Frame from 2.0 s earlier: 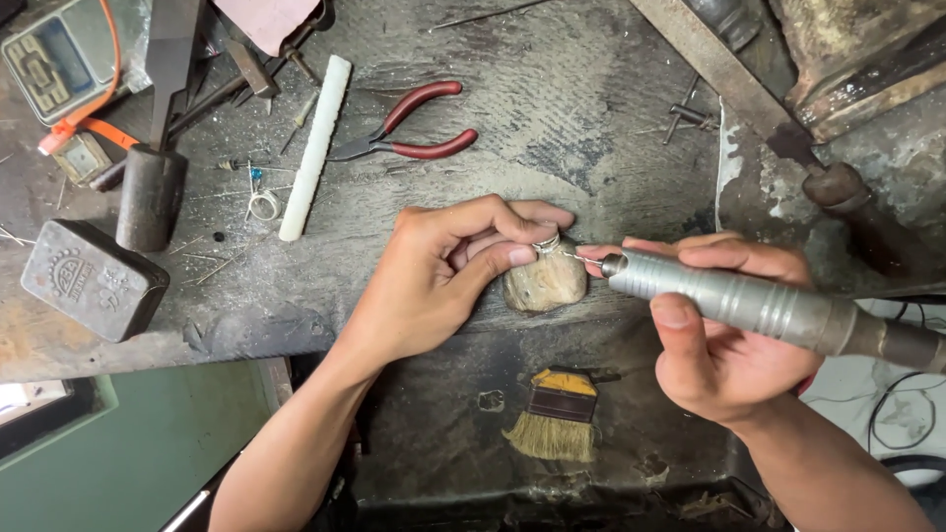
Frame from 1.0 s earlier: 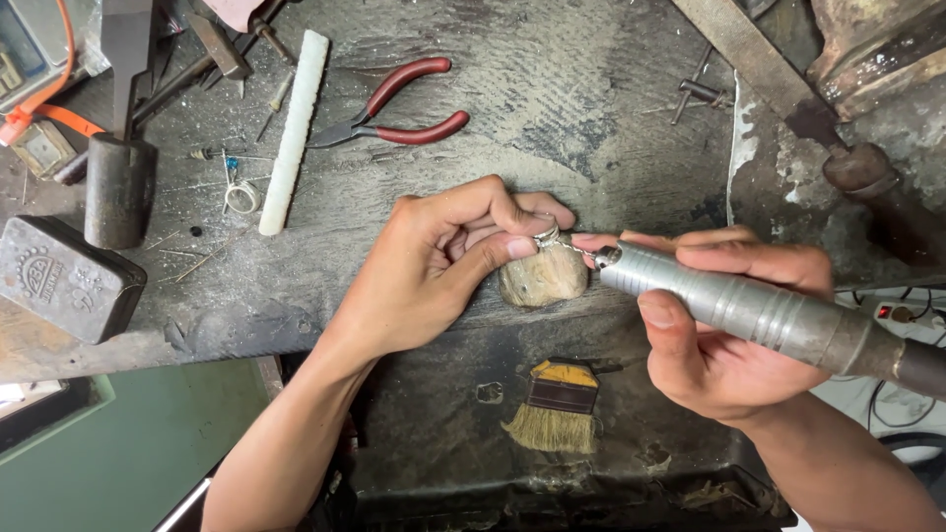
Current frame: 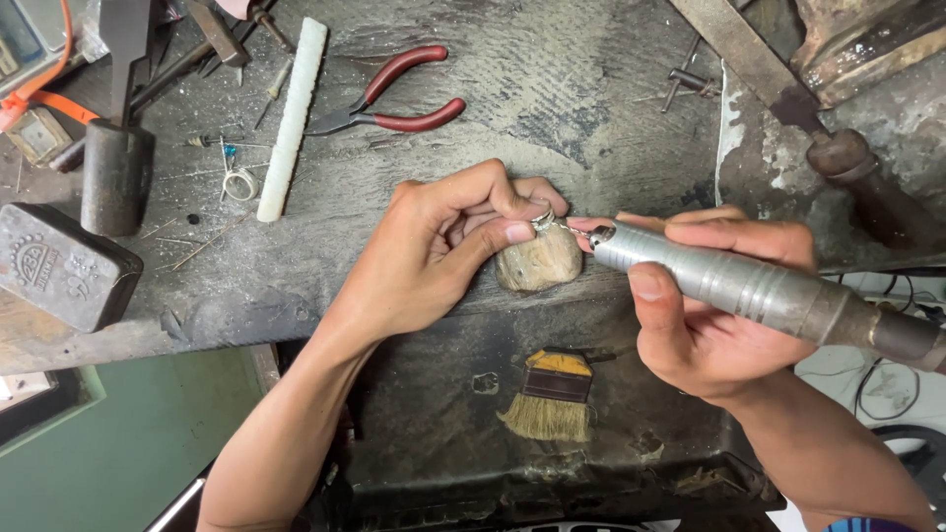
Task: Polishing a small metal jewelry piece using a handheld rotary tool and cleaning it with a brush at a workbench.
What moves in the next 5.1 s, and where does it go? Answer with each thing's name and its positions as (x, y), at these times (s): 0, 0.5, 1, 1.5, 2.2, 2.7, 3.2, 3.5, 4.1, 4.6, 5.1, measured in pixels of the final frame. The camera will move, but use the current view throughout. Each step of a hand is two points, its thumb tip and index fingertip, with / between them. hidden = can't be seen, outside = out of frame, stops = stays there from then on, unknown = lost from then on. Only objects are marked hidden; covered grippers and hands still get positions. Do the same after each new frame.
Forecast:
right hand: (638, 268)/(700, 227) (638, 264)/(695, 224) (639, 265)/(701, 223) (636, 261)/(689, 217) (636, 258)/(690, 214) (638, 264)/(693, 223) (623, 255)/(680, 213) (614, 250)/(672, 218) (610, 257)/(677, 212) (606, 261)/(665, 211) (636, 261)/(684, 215)

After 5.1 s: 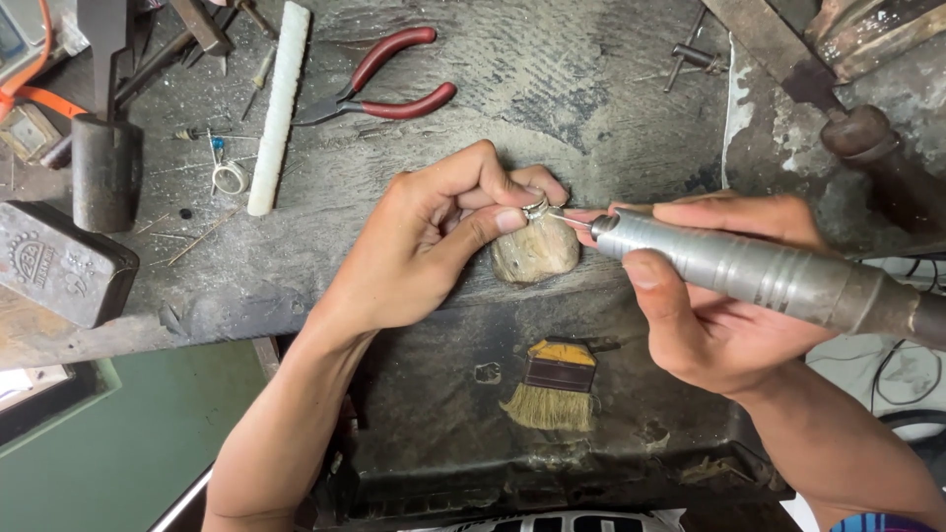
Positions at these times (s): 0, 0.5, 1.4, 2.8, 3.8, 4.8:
silver rotary tool handpiece: (764, 273) (756, 273) (752, 281) (756, 274) (737, 286) (748, 291)
right hand: (634, 251)/(685, 202) (631, 254)/(678, 206) (605, 263)/(653, 212) (640, 261)/(705, 208) (592, 244)/(632, 208) (620, 266)/(664, 215)

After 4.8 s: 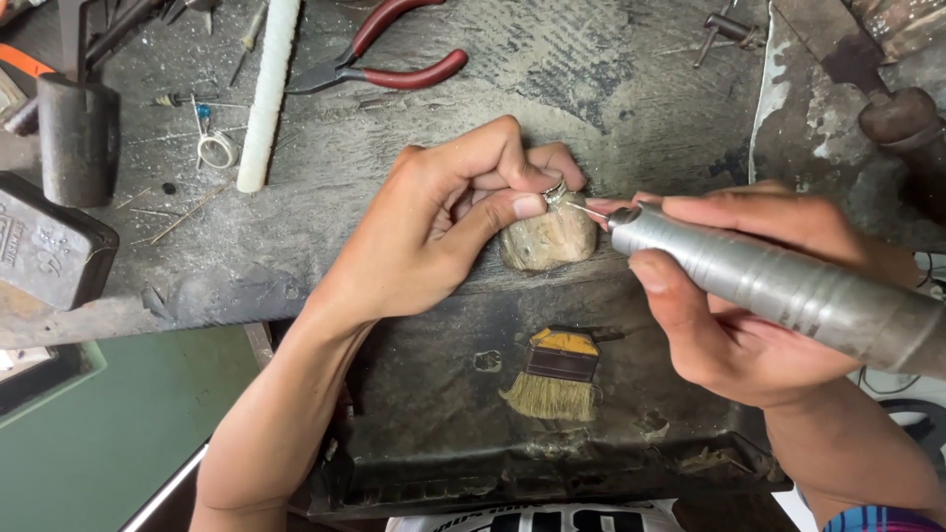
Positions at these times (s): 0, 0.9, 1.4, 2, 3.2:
silver rotary tool handpiece: (783, 287) (772, 278) (791, 283) (775, 286) (820, 245)
left hand: (547, 192)/(515, 210) (548, 197)/(509, 213) (545, 196)/(508, 207) (547, 195)/(535, 197) (539, 193)/(540, 173)
right hand: (643, 256)/(692, 203) (613, 235)/(662, 193) (642, 251)/(689, 202) (631, 250)/(672, 198) (705, 215)/(751, 168)

